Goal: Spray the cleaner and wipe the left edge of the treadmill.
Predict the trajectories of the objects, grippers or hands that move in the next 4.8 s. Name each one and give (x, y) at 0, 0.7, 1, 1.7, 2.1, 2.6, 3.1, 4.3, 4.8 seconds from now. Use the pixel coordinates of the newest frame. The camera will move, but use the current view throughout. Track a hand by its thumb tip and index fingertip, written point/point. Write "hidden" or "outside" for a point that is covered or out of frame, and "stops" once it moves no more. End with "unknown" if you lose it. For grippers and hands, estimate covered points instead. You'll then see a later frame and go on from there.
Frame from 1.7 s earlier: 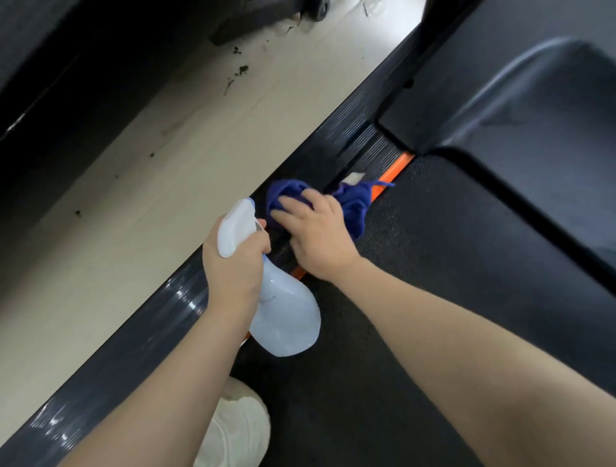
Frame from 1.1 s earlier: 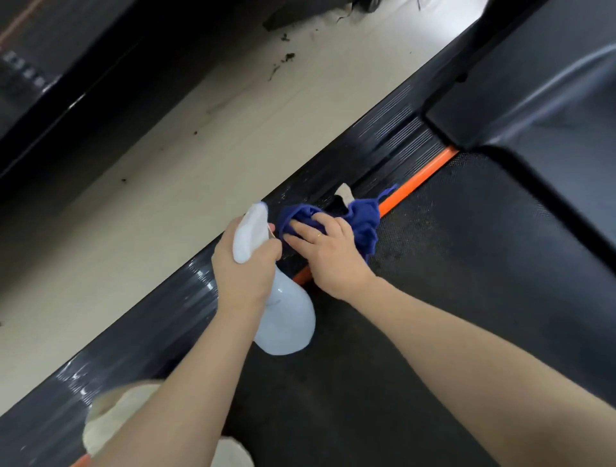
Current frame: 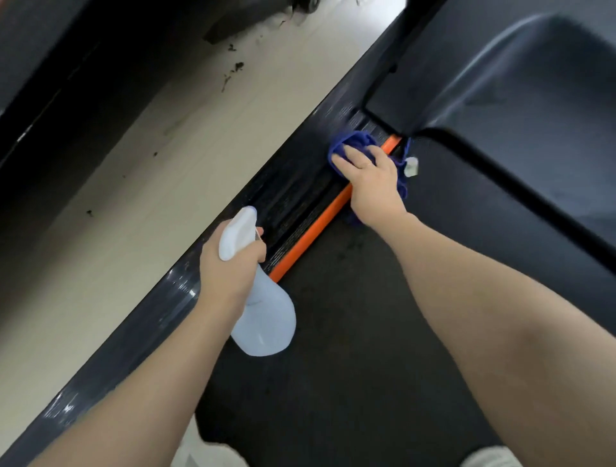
translucent white spray bottle: (257, 293) (333, 296) (362, 324) (297, 285) (290, 290) (293, 301) (299, 304) (318, 308) (315, 314)
blue cleaning cloth: (371, 168) (478, 265) (499, 288) (385, 235) (382, 247) (399, 236) (407, 268) (420, 248) (399, 257)
left hand: (257, 246)/(254, 221) (374, 234)/(367, 244) (415, 275)/(409, 265) (302, 221)/(295, 198) (301, 229)/(300, 226) (316, 247)/(316, 237) (333, 255)/(331, 242) (343, 261)/(344, 241) (346, 258)/(332, 245)
right hand: (360, 182)/(336, 156) (494, 255)/(479, 217) (521, 275)/(511, 235) (364, 257)/(340, 238) (358, 251)/(334, 230) (376, 232)/(359, 205) (376, 282)/(360, 245) (379, 260)/(358, 230) (369, 277)/(341, 257)

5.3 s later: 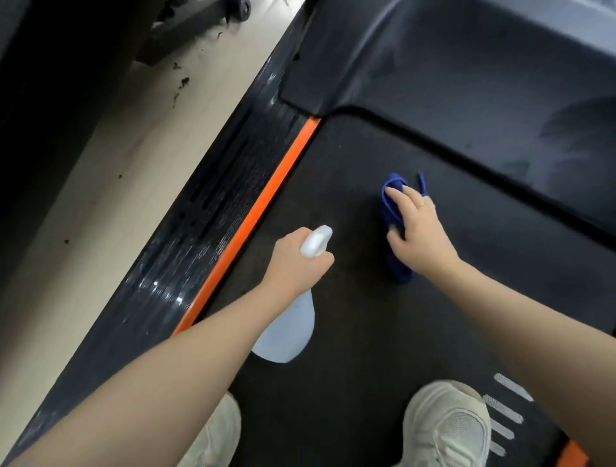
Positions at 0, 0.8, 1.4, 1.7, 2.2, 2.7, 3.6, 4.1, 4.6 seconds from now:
translucent white spray bottle: (294, 304) (244, 284) (248, 281) (243, 281) (242, 280) (258, 282) (265, 284) (277, 278) (281, 281)
blue cleaning cloth: (398, 223) (335, 207) (325, 212) (323, 226) (331, 188) (349, 199) (363, 254) (391, 210) (402, 218)
left hand: (322, 253)/(318, 251) (261, 232)/(261, 213) (267, 239)/(274, 219) (259, 237)/(267, 215) (257, 235)/(264, 217) (285, 237)/(287, 215) (292, 245)/(304, 221) (303, 238)/(316, 214) (311, 246)/(326, 223)
right hand: (391, 224)/(388, 186) (311, 224)/(300, 197) (298, 225)/(282, 209) (300, 240)/(281, 225) (322, 200)/(310, 175) (331, 215)/(319, 183) (341, 268)/(322, 251) (379, 222)/(372, 195) (379, 235)/(378, 205)

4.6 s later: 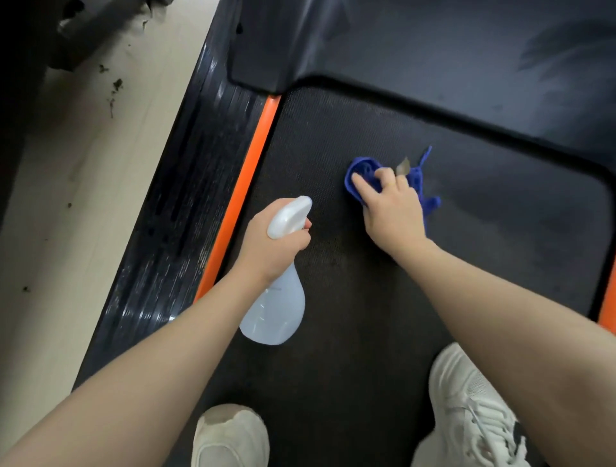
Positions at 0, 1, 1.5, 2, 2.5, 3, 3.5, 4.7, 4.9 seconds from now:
translucent white spray bottle: (278, 282) (291, 275) (295, 279) (391, 295) (349, 271) (333, 263) (326, 273) (310, 255) (331, 252)
blue cleaning cloth: (388, 188) (372, 232) (404, 206) (528, 256) (478, 212) (421, 194) (382, 237) (414, 260) (445, 230)
left hand: (302, 237)/(312, 209) (317, 231)/(328, 203) (330, 235)/(336, 215) (447, 245)/(437, 222) (383, 213)/(359, 180) (356, 208)/(344, 193) (344, 219)/(332, 202) (342, 212)/(343, 183) (365, 215)/(373, 185)
right hand: (367, 210)/(360, 178) (359, 254)/(339, 235) (386, 221)/(379, 194) (535, 228)/(527, 201) (461, 182)/(466, 157) (400, 221)/(391, 186) (359, 273)/(334, 246) (388, 278)/(377, 240) (428, 240)/(424, 201)

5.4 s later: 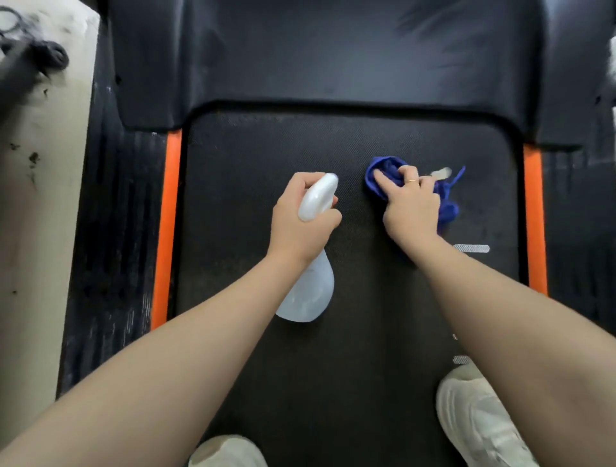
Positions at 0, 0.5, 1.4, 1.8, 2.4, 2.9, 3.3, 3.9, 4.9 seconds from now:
translucent white spray bottle: (309, 259) (338, 262) (367, 264) (375, 276) (465, 288) (398, 247) (394, 243) (413, 243) (411, 266)
blue cleaning cloth: (411, 191) (415, 237) (430, 226) (433, 225) (580, 221) (440, 217) (428, 224) (463, 191) (493, 196)
left hand: (333, 217)/(333, 186) (369, 217)/(369, 192) (393, 220)/(395, 193) (402, 233)/(398, 206) (512, 228)/(501, 211) (411, 184)/(393, 170) (399, 184)/(386, 169) (446, 193)/(433, 170) (438, 213)/(436, 196)
right hand: (392, 201)/(378, 170) (400, 254)/(374, 239) (418, 240)/(390, 229) (418, 243)/(396, 220) (598, 211)/(586, 185) (414, 238)/(395, 214) (401, 254)/(380, 249) (445, 210)/(429, 186) (501, 194)/(497, 173)

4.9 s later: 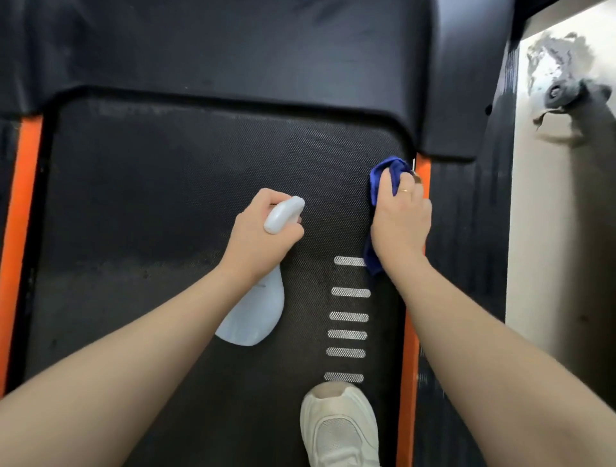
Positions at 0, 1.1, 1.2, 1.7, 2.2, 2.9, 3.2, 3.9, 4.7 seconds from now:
translucent white spray bottle: (260, 282) (219, 308) (216, 310) (226, 315) (248, 316) (175, 342) (103, 358) (4, 382) (56, 420)
blue cleaning cloth: (387, 207) (336, 248) (313, 263) (361, 230) (382, 223) (281, 227) (205, 262) (120, 264) (172, 275)
left hand: (298, 226)/(297, 207) (249, 248)/(250, 229) (242, 253)/(245, 232) (267, 259)/(271, 240) (290, 262)/(292, 241) (188, 284)/(184, 259) (113, 303)/(105, 280) outside/(3, 312) (77, 341)/(63, 310)
right hand: (392, 206)/(393, 183) (308, 250)/(298, 233) (285, 281)/(270, 271) (351, 240)/(339, 216) (368, 234)/(367, 201) (270, 243)/(247, 224) (192, 286)/(176, 284) (92, 288)/(62, 266) (163, 268)/(163, 235)

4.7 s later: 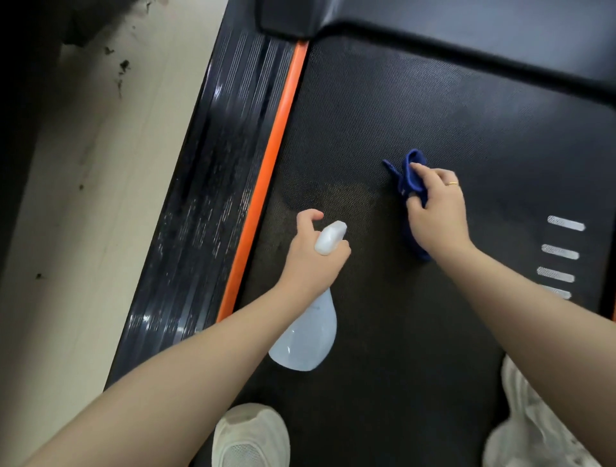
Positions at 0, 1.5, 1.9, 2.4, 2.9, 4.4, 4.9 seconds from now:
translucent white spray bottle: (312, 307) (257, 267) (259, 266) (283, 253) (287, 253) (250, 259) (197, 268)
blue cleaning cloth: (413, 200) (324, 201) (340, 210) (384, 172) (388, 204) (343, 192) (243, 195)
left hand: (345, 238)/(322, 212) (263, 198)/(248, 186) (264, 196)/(250, 184) (306, 192)/(296, 173) (311, 190)/(302, 171) (239, 186)/(218, 172) (169, 199)/(149, 198)
right hand: (413, 191)/(414, 162) (303, 227)/(282, 214) (327, 227)/(306, 218) (370, 183)/(354, 162) (372, 220)/(353, 198) (323, 188)/(305, 157) (220, 222)/(192, 205)

